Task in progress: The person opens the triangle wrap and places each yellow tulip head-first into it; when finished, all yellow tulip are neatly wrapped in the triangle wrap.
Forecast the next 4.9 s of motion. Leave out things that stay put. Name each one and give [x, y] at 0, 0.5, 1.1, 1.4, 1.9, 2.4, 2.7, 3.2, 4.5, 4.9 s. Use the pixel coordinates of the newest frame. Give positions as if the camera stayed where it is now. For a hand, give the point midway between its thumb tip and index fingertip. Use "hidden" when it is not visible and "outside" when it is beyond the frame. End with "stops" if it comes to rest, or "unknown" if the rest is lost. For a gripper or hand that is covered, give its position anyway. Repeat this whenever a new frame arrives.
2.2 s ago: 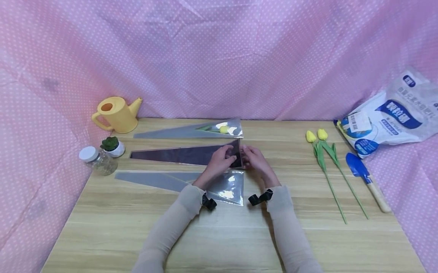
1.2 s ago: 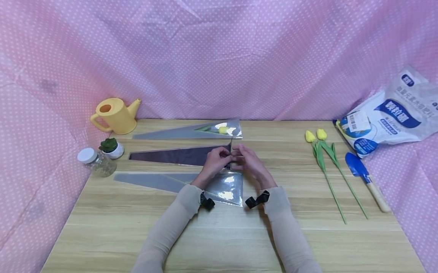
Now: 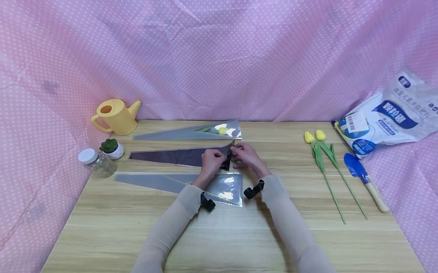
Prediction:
right hand: [230, 148] [231, 149] [234, 152] [233, 154] [235, 156] [237, 156] [237, 156] [237, 153] [298, 156] [318, 157]

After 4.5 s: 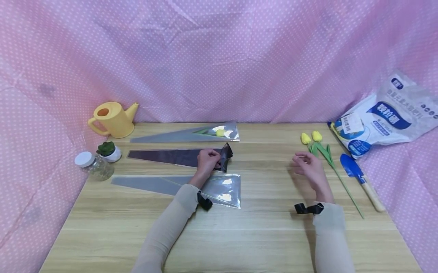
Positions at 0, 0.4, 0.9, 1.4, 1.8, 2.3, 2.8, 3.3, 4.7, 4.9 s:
yellow tulip: [314, 152] [314, 152] [314, 152] [321, 171] [321, 171] [315, 168] [306, 164] [299, 163] [283, 150] [279, 149]
right hand: [295, 157] [315, 158] [328, 168] [324, 179] [325, 179] [318, 176] [306, 170] [297, 169] [277, 149] [273, 147]

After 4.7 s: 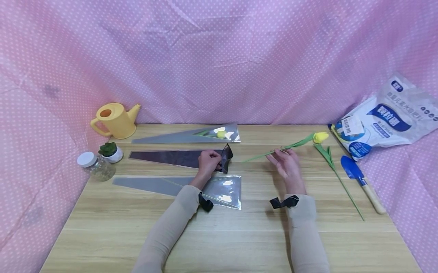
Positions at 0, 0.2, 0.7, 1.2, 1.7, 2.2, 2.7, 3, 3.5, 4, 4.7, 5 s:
yellow tulip: [284, 149] [280, 148] [274, 147] [272, 147] [264, 147] [258, 148] [251, 150] [249, 150] [242, 151] [238, 152] [238, 152] [234, 153]
right hand: [278, 150] [274, 148] [266, 147] [263, 147] [262, 142] [261, 141] [263, 143] [260, 144] [256, 145] [255, 146] [256, 147] [252, 147]

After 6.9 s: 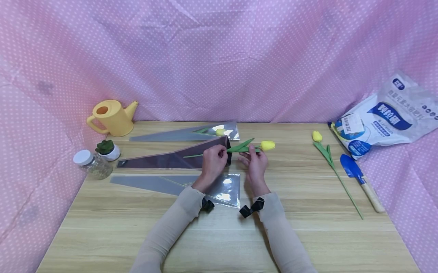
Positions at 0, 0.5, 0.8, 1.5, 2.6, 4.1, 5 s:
dark triangular flower sleeve: [182, 159] [182, 159] [182, 160] [184, 160] [192, 158] [205, 150] [204, 149]
yellow tulip: [227, 151] [221, 151] [222, 151] [216, 153] [217, 152] [229, 146] [225, 148]
left hand: [224, 152] [225, 151] [225, 151] [228, 150] [239, 151] [205, 150] [204, 148]
right hand: [250, 146] [245, 147] [249, 147] [244, 148] [245, 148] [261, 143] [272, 140]

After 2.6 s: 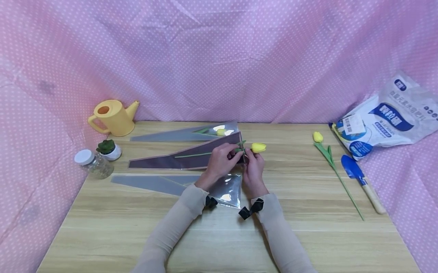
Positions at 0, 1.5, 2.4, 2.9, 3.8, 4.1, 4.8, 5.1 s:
dark triangular flower sleeve: [192, 158] [206, 150] [205, 149] [205, 149] [206, 148] [206, 148] [205, 150] [201, 149]
yellow tulip: [218, 152] [230, 147] [225, 148] [222, 148] [208, 150] [204, 151] [201, 152] [197, 151]
left hand: [239, 151] [206, 150] [205, 148] [205, 148] [206, 148] [206, 148] [205, 148] [202, 147]
right hand: [245, 148] [262, 143] [273, 141] [270, 140] [259, 139] [256, 140] [256, 142] [252, 149]

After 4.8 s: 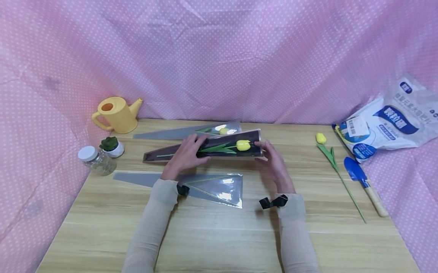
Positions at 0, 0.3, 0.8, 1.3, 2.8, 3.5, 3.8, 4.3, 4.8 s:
dark triangular flower sleeve: [208, 149] [204, 148] [193, 150] stops
yellow tulip: [204, 151] [200, 150] [191, 152] stops
left hand: [208, 147] [205, 146] [196, 149] [196, 149] [210, 173] [228, 198] [227, 201] stops
right hand: [259, 142] [255, 149] [241, 157] [240, 159] [246, 172] [241, 191] [240, 191] [239, 190] [238, 183]

